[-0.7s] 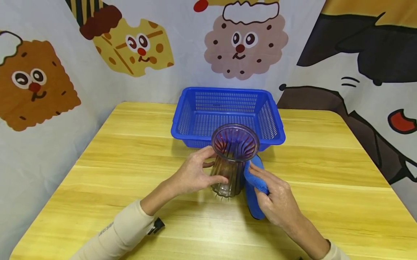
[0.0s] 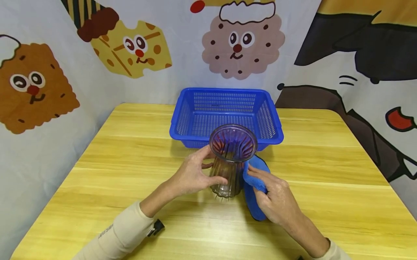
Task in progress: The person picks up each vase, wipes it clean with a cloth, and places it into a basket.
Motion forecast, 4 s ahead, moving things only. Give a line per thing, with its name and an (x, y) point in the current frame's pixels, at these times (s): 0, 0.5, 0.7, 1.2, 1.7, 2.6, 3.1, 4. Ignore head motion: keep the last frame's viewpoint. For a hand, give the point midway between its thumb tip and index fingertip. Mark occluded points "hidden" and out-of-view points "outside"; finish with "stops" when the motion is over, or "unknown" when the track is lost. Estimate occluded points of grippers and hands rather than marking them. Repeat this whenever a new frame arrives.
right hand: (252, 178) (252, 180) (252, 180) (252, 180) (251, 179) (251, 183) (251, 184) (263, 166)

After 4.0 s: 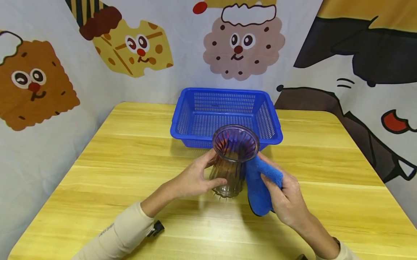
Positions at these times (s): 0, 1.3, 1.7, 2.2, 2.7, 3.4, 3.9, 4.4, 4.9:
right hand: (263, 165) (254, 172) (255, 172) (256, 173) (256, 174) (257, 175) (258, 178) stops

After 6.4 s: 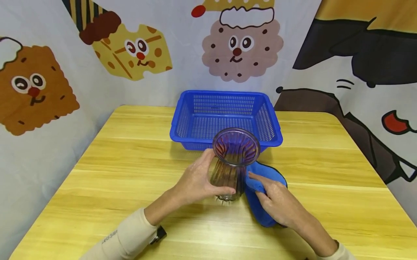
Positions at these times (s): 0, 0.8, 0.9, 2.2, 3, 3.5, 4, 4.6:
right hand: (252, 180) (265, 163) (260, 165) (256, 171) (260, 177) (260, 179) (261, 181) (261, 183)

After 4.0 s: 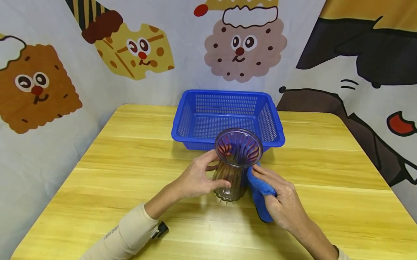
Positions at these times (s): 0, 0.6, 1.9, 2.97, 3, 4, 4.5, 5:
blue cleaning cloth: (260, 191) (260, 191) (261, 192) (262, 193) (262, 193) (265, 194) (266, 194) (271, 194)
right hand: (263, 181) (263, 184) (262, 187) (259, 190) (259, 190) (258, 192) (259, 190) (267, 174)

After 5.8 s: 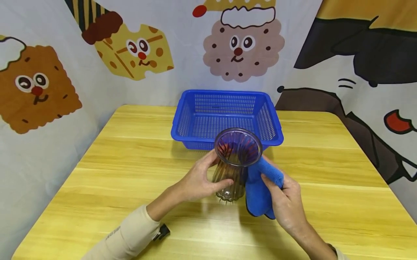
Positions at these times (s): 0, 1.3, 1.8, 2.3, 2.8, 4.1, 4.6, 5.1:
right hand: (263, 164) (258, 171) (257, 175) (257, 175) (257, 177) (257, 181) (257, 180) (258, 184)

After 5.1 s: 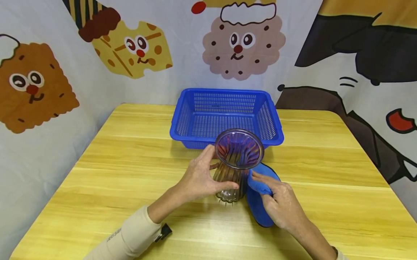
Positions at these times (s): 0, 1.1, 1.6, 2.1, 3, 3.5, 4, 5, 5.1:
blue cleaning cloth: (260, 193) (262, 194) (263, 194) (263, 194) (268, 190) (266, 190) (261, 189) stops
right hand: (258, 184) (257, 191) (256, 192) (256, 192) (271, 168) (270, 166) (265, 170) (260, 178) (260, 178)

